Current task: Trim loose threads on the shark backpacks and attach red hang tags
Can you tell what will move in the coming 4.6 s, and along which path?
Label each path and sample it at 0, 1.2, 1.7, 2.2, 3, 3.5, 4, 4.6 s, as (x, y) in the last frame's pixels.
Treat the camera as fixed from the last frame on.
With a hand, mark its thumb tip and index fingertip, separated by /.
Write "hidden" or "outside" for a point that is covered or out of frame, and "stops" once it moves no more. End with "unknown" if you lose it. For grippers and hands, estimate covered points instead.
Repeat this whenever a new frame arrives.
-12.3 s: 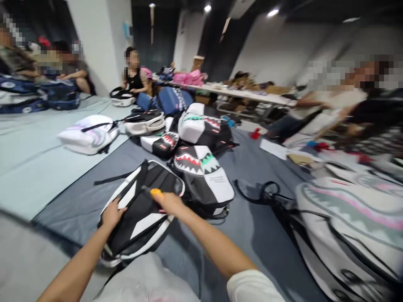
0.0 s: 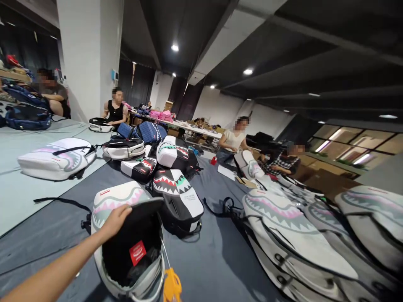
orange air blow gun: (172, 285) (156, 264) (140, 265) (125, 265) (126, 258) (126, 254) (140, 254) (157, 254)
white backpack with pink-grey shark mouth and black back: (126, 235) (132, 221) (142, 223) (124, 208) (116, 212) (118, 213) (126, 207) (124, 209)
left hand: (131, 210)/(132, 214) (141, 209)/(138, 213) (146, 231)/(147, 231) (133, 203)/(134, 205) (124, 201)/(125, 202) (130, 208)/(131, 209) (131, 193)/(131, 194) (130, 187)/(131, 190)

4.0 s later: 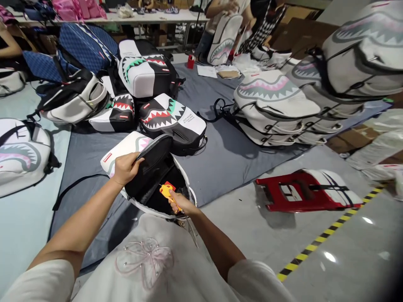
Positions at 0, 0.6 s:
orange air blow gun: (179, 191) (193, 183)
left hand: (142, 159)/(142, 158) (134, 152)/(136, 153)

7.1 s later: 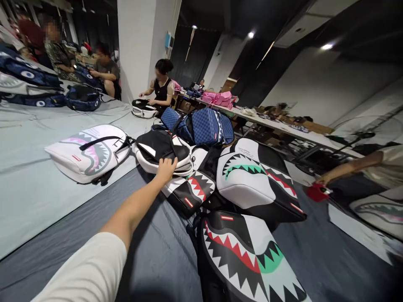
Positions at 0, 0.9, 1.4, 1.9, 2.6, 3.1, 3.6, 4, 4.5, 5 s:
white backpack with pink-grey shark mouth and black back: (162, 153) outside outside outside outside outside outside outside outside outside

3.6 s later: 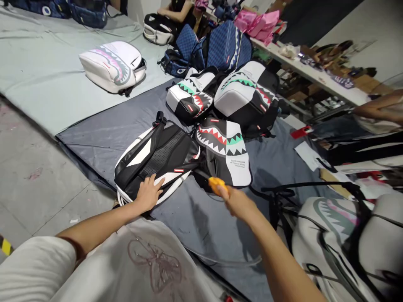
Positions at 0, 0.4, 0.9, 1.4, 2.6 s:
orange air blow gun: (217, 185) (170, 215) (152, 206) (160, 204) (164, 213)
left hand: (162, 191)/(165, 179) (125, 159)/(126, 161) (133, 156)/(133, 163) (131, 155)/(132, 163) (136, 153)/(142, 156)
right hand: (213, 188)/(214, 198) (169, 221)/(172, 225) (150, 209)/(154, 213) (157, 207)/(159, 212) (163, 216)/(164, 220)

